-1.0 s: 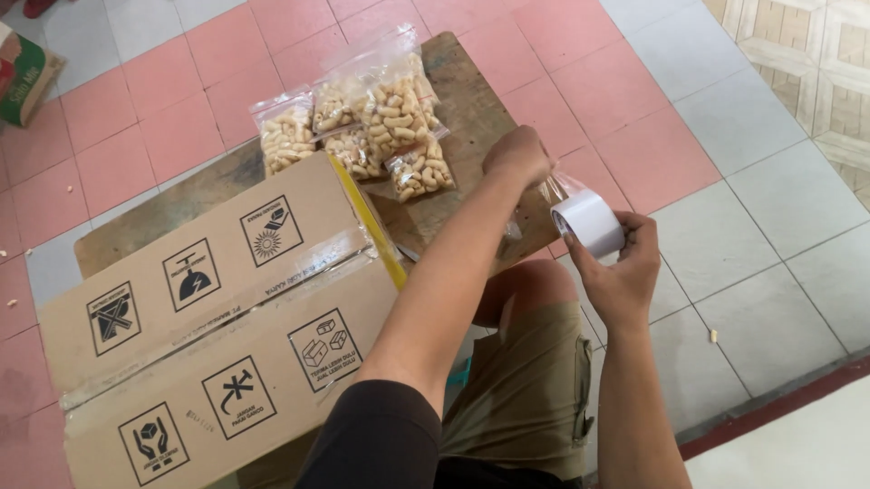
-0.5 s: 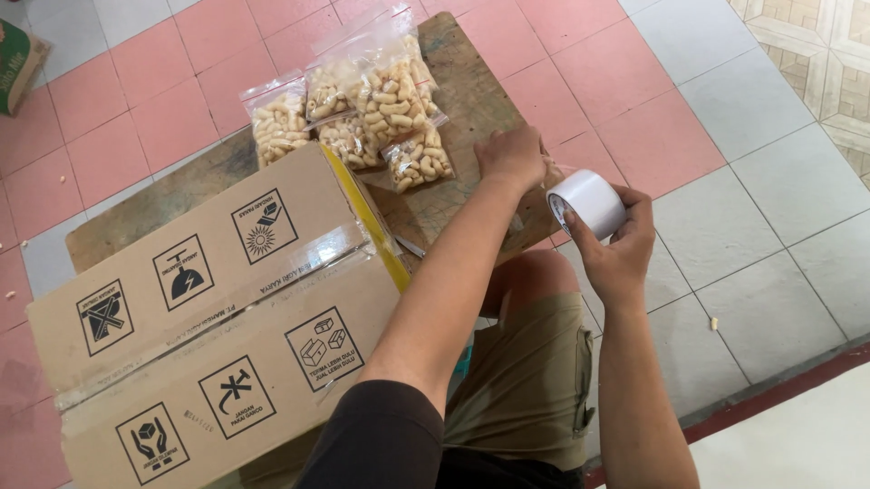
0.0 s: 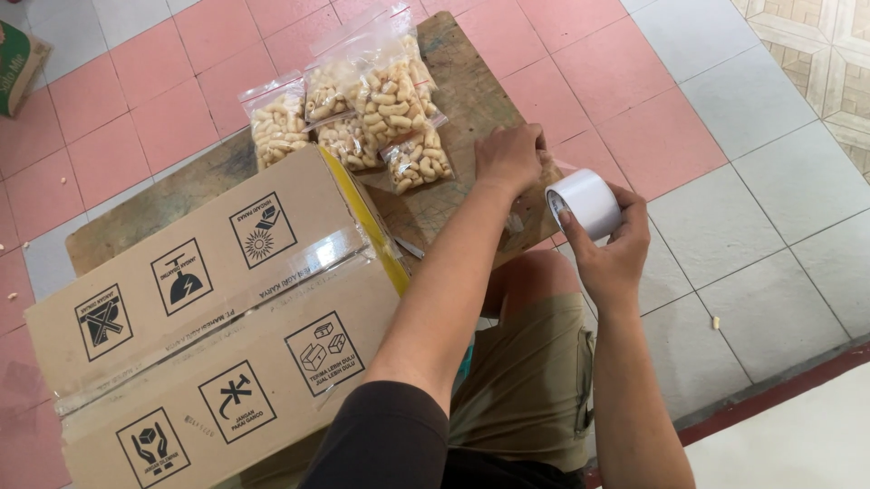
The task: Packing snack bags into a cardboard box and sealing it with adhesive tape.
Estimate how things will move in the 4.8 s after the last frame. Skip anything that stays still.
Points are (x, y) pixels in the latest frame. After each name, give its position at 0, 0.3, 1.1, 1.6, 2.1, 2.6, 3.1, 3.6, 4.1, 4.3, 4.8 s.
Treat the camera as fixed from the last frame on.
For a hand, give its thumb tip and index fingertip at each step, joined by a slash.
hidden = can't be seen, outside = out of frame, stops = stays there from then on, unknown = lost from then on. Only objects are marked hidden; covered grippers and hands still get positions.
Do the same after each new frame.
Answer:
cardboard box with printed handling symbols: (215, 323) (215, 323) (215, 323) (215, 323) (215, 323) (215, 323) (215, 323) (200, 353) (192, 355) (184, 362) (176, 368)
roll of clear adhesive tape: (585, 205) (582, 205) (584, 208) (581, 202) (582, 204) (580, 209) (544, 197) stops
left hand: (544, 153)/(544, 154) (543, 154)/(540, 151) (533, 160)/(548, 164) (537, 174)/(549, 161) (535, 180)/(543, 166) (504, 180)/(504, 157) (122, 367)/(72, 310) (79, 416)/(17, 375) (21, 438)/(11, 387) outside/(4, 390) outside
right hand: (561, 213)/(610, 188) (561, 214)/(608, 186) (564, 217)/(603, 196) (559, 217)/(607, 193) (562, 220)/(608, 195) (560, 231)/(613, 198) (322, 311)/(336, 219) (281, 320)/(299, 232) (323, 294)/(335, 216) (337, 288)/(347, 215) (337, 280)/(357, 192)

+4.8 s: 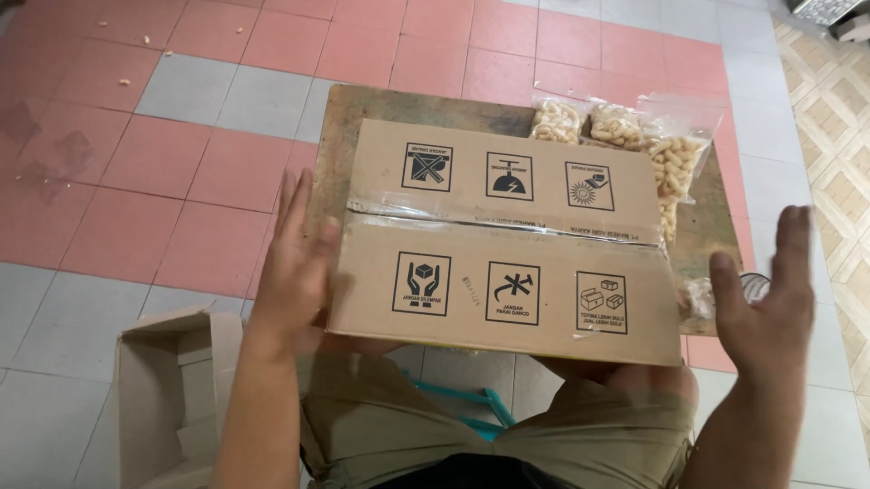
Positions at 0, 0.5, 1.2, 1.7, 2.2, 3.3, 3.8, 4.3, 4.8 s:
left hand: (332, 220)/(306, 169) (498, 281)/(457, 206) (454, 253)/(436, 204) (500, 264)/(476, 215) (457, 254)/(437, 202) (358, 239)/(386, 236) (369, 231)/(379, 218) (353, 240)/(371, 212) (353, 246)/(354, 222)
right hand: (720, 256)/(804, 210) (576, 267)/(616, 218) (581, 263)/(606, 219) (503, 262)/(526, 215) (552, 274)/(575, 218) (633, 260)/(662, 219) (615, 269)/(630, 227) (636, 280)/(643, 239) (651, 282)/(646, 242)

